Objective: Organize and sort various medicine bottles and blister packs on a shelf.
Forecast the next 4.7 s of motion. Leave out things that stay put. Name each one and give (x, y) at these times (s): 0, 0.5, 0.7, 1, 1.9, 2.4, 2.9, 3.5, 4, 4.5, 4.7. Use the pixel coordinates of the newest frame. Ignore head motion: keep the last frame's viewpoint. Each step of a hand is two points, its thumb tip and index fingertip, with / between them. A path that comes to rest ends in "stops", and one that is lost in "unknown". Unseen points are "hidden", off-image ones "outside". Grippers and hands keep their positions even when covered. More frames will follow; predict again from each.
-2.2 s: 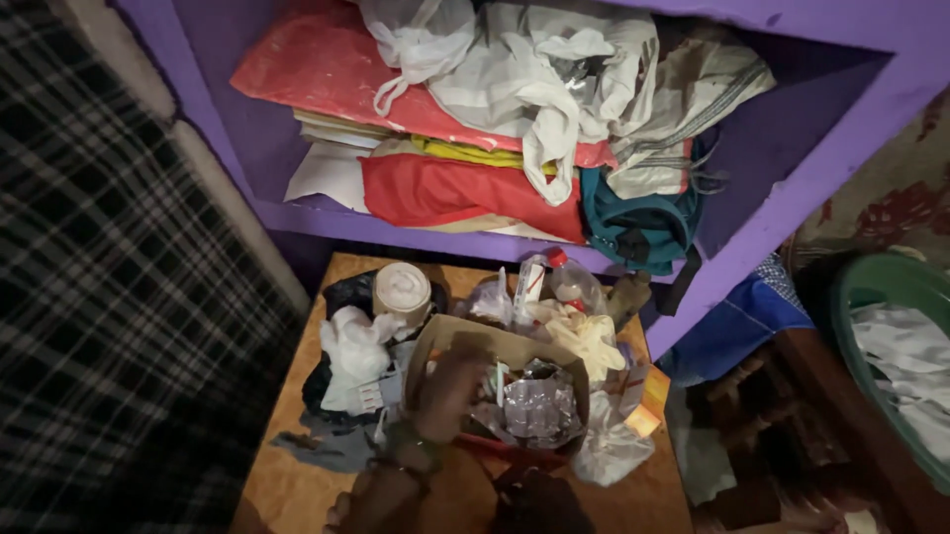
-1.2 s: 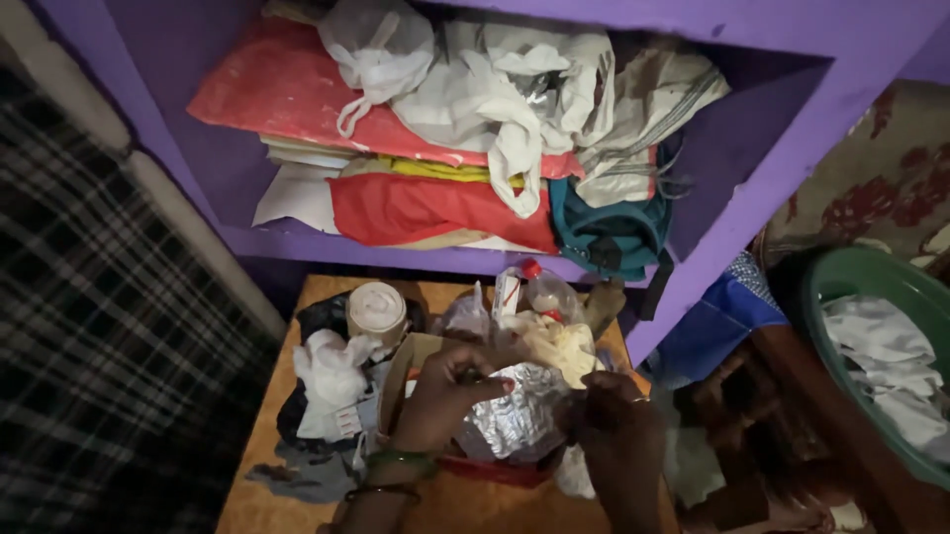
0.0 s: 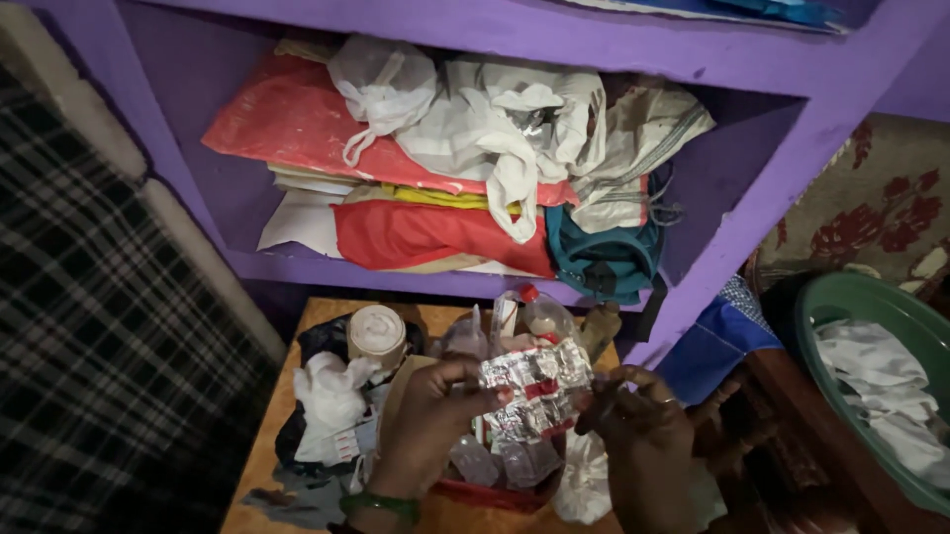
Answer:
silver foil pill strip with red print: (534, 390) (467, 367) (467, 376) (459, 381) (458, 368) (435, 380) (443, 354) (450, 342) (461, 364) (462, 327) (458, 327)
silver foil pill strip with orange sticker: (527, 463) (527, 463) (527, 463) (527, 463) (527, 463) (496, 386) (468, 447) (457, 462) (553, 398) (542, 392) (531, 391)
left hand: (503, 393)/(501, 386) (453, 366)/(457, 367) (448, 370)/(453, 365) (442, 377)/(447, 365) (431, 378)/(435, 357) (415, 388)/(418, 367) (434, 376)/(453, 348) (433, 364)/(459, 347) (418, 354)/(442, 337) (436, 375)/(456, 364) (431, 375)/(463, 357)
right hand: (603, 401)/(615, 376) (589, 523)/(591, 495) unknown

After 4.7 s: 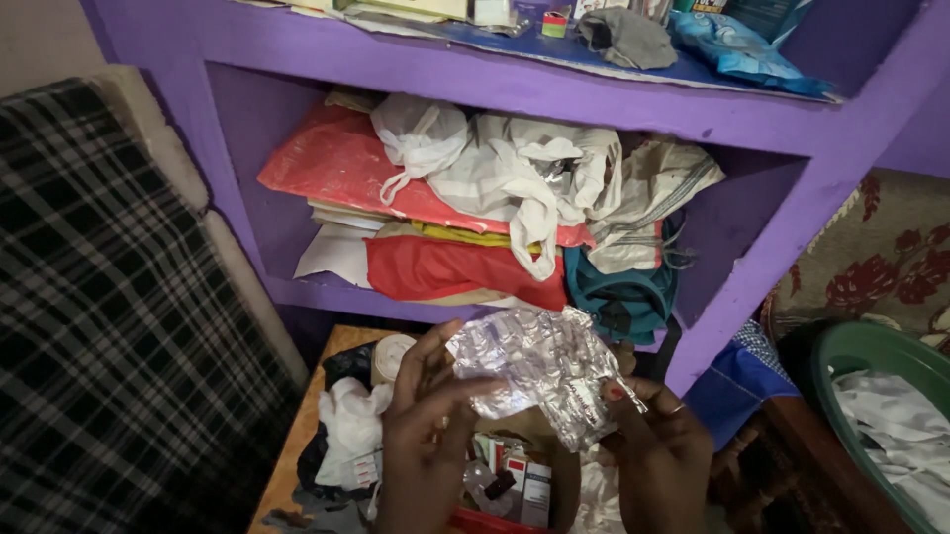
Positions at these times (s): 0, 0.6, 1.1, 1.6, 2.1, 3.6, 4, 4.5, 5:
silver foil pill strip with red print: (496, 357) (486, 361) (492, 369) (494, 374) (494, 374) (508, 368) (504, 368) (513, 391) (513, 397)
silver foil pill strip with orange sticker: (579, 381) (584, 388) (574, 403) (565, 406) (565, 410) (572, 401) (571, 403) (575, 437) (562, 442)
left hand: (471, 401)/(500, 384) (454, 386)/(454, 363) (465, 383)/(474, 359) (457, 375)/(481, 358) (457, 377)/(483, 360) (484, 432)/(483, 338) (483, 434)/(484, 336) (494, 437)/(503, 341) (514, 444)/(510, 351)
right hand: (618, 389)/(611, 388) (604, 403)/(628, 382) (599, 406)/(618, 370) (593, 402)/(601, 374) (598, 402)/(606, 367) (604, 401)/(614, 367) (608, 408)/(619, 367) (566, 399)/(543, 368) (533, 383)/(518, 335)

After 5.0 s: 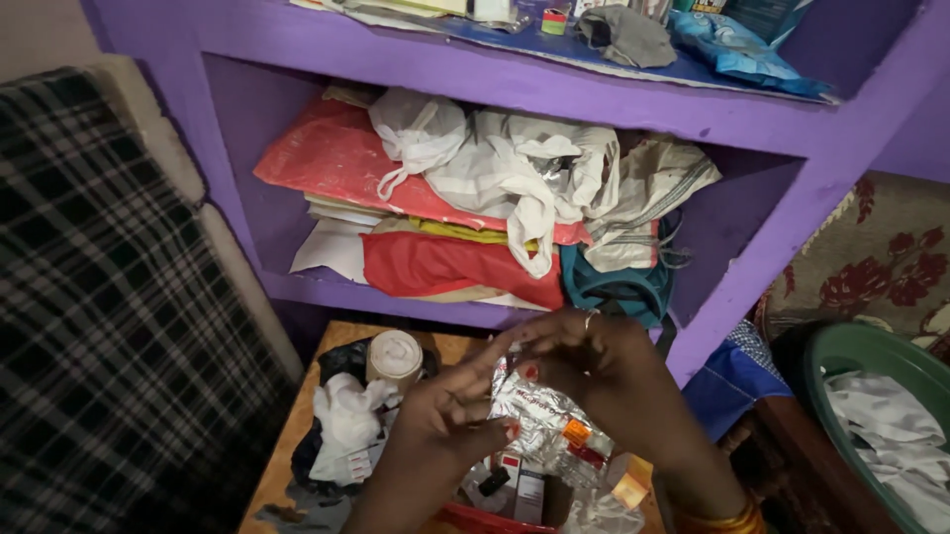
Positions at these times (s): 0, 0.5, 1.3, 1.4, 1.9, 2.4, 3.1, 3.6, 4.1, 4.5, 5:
silver foil pill strip with red print: (512, 386) (516, 387) (439, 363) (431, 362) (410, 366) (418, 387) hidden hidden hidden hidden hidden
silver foil pill strip with orange sticker: (561, 430) (562, 432) (454, 392) (449, 387) (437, 363) (453, 382) (461, 419) stops
white medicine carton with dark stripe: (530, 497) (530, 497) (530, 497) (530, 497) (541, 454) (552, 416) (554, 437) (475, 415) (452, 428) (458, 421) (488, 441)
slim cream and red medicine carton: (509, 470) (509, 470) (509, 470) (509, 470) (509, 470) (509, 470) (509, 470) (515, 464) (521, 458) (525, 453) (522, 446)
left hand: (513, 432)/(510, 341) (508, 447)/(503, 349) (440, 411)/(420, 350) (433, 406)/(406, 343) (408, 405)/(376, 352) (418, 420)/(394, 378) (503, 468)/(472, 399) (470, 425)/(463, 398) (453, 436)/(436, 400) (474, 451)/(439, 399) (504, 471)/(499, 438)
right hand: (533, 372)/(518, 325) (533, 360)/(528, 333) (556, 385)/(554, 377) (531, 437)/(531, 423) (527, 479)/(521, 419) (545, 464)/(563, 394) (570, 430)/(547, 419) (516, 470)/(525, 458) (502, 479)/(510, 439) (527, 468)/(545, 413) (497, 472)/(529, 413)

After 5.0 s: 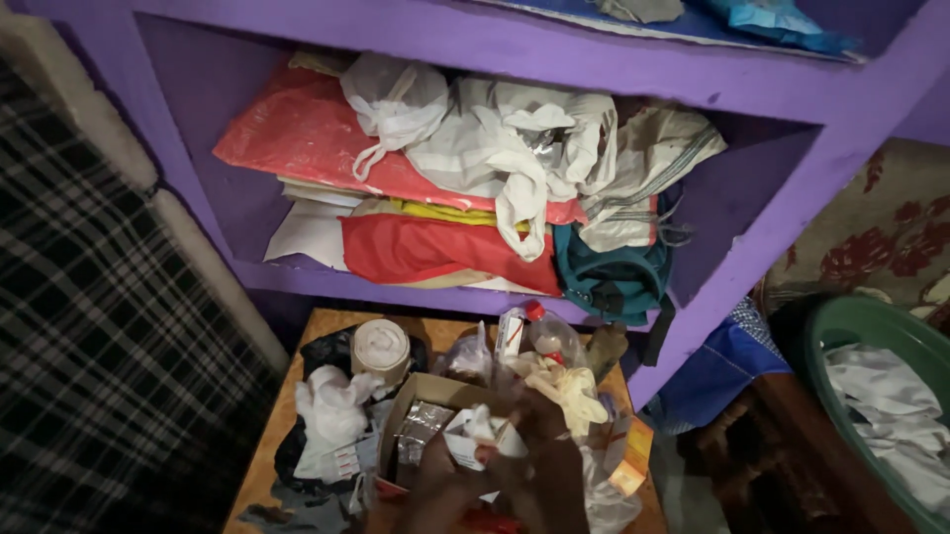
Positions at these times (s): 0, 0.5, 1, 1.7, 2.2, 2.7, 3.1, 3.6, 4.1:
white medicine carton with dark stripe: (472, 436) (459, 436) (480, 392) (534, 313) (560, 286) (645, 71) outside outside outside
slim cream and red medicine carton: (509, 439) (505, 442) (534, 390) (574, 358) (594, 331) (723, 147) outside outside outside
left hand: (491, 454)/(487, 419) (492, 471)/(481, 423) (514, 425)/(514, 397) (576, 346)/(574, 301) (606, 324)/(597, 278) (703, 111)/(685, 64) outside outside outside
right hand: (484, 457)/(518, 396) (490, 475)/(501, 462) (503, 422)/(555, 344) (594, 339)/(582, 297) (628, 292)/(608, 288) (774, 128)/(781, 88) outside outside outside

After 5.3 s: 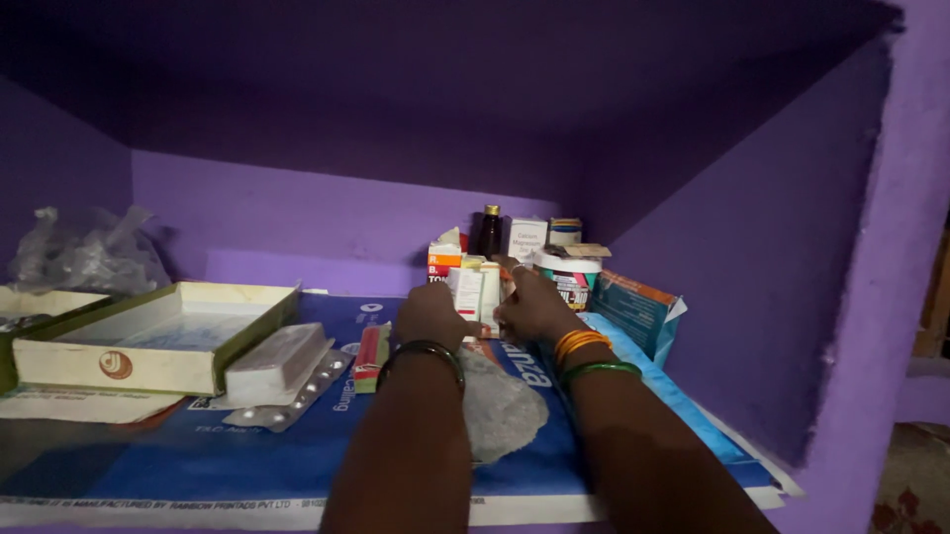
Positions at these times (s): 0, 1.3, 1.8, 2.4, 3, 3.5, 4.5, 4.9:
white medicine carton with dark stripe: (465, 295) (457, 287) hidden hidden hidden (453, 284) (541, 327) (545, 328)
slim cream and red medicine carton: (490, 300) (480, 303) (472, 304) (486, 307) (499, 310) (602, 318) hidden hidden
light blue plastic packet: (661, 389) (661, 389) (594, 390) (350, 317) (349, 351) stops
left hand: (485, 333)/(450, 307) (461, 317)/(444, 298) (475, 335)/(454, 314) (486, 299)/(465, 293) (495, 291)/(477, 307) (478, 308)/(462, 295) (527, 355)/(552, 271) (523, 357)/(515, 279)
right hand: (500, 312)/(499, 256) (492, 298)/(502, 224) (567, 379)/(583, 367) (340, 224)/(390, 256) (507, 325)/(519, 304) (620, 316)/(624, 310) (578, 332)/(587, 321) (559, 339)/(561, 297)

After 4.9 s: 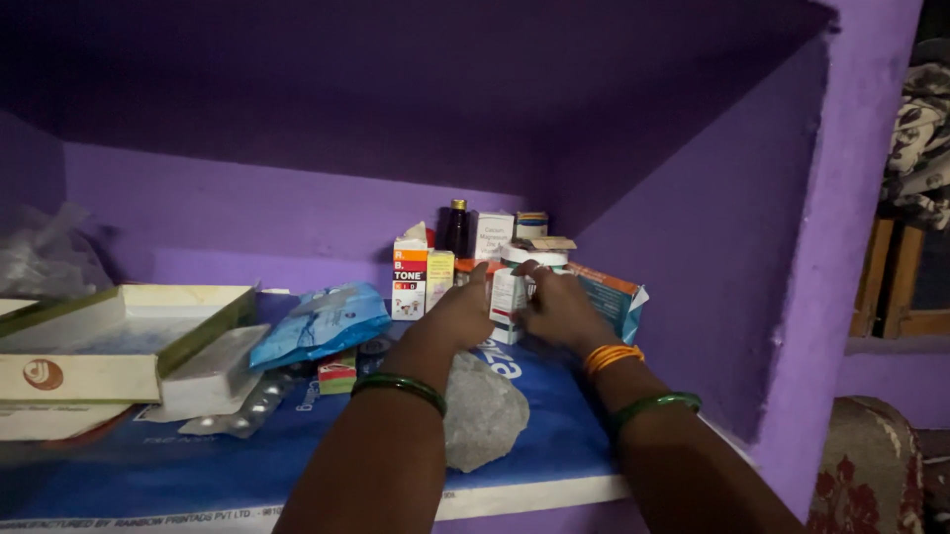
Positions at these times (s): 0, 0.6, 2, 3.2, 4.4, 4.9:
white medicine carton with dark stripe: (506, 304) (519, 305) (535, 283) (532, 283) (540, 282) (541, 277)
slim cream and red medicine carton: hidden (555, 315) (563, 270) (554, 287) (560, 280) hidden
left hand: (486, 331)/(477, 259) (500, 344)/(502, 316) (529, 305)/(516, 296) (521, 290)/(499, 261) (537, 298)/(525, 282) (522, 283)/(522, 280)
right hand: (518, 311)/(519, 273) (544, 288)/(554, 279) (553, 306)/(557, 302) (562, 271)/(564, 257) (568, 273)/(587, 244) (556, 288)/(591, 230)

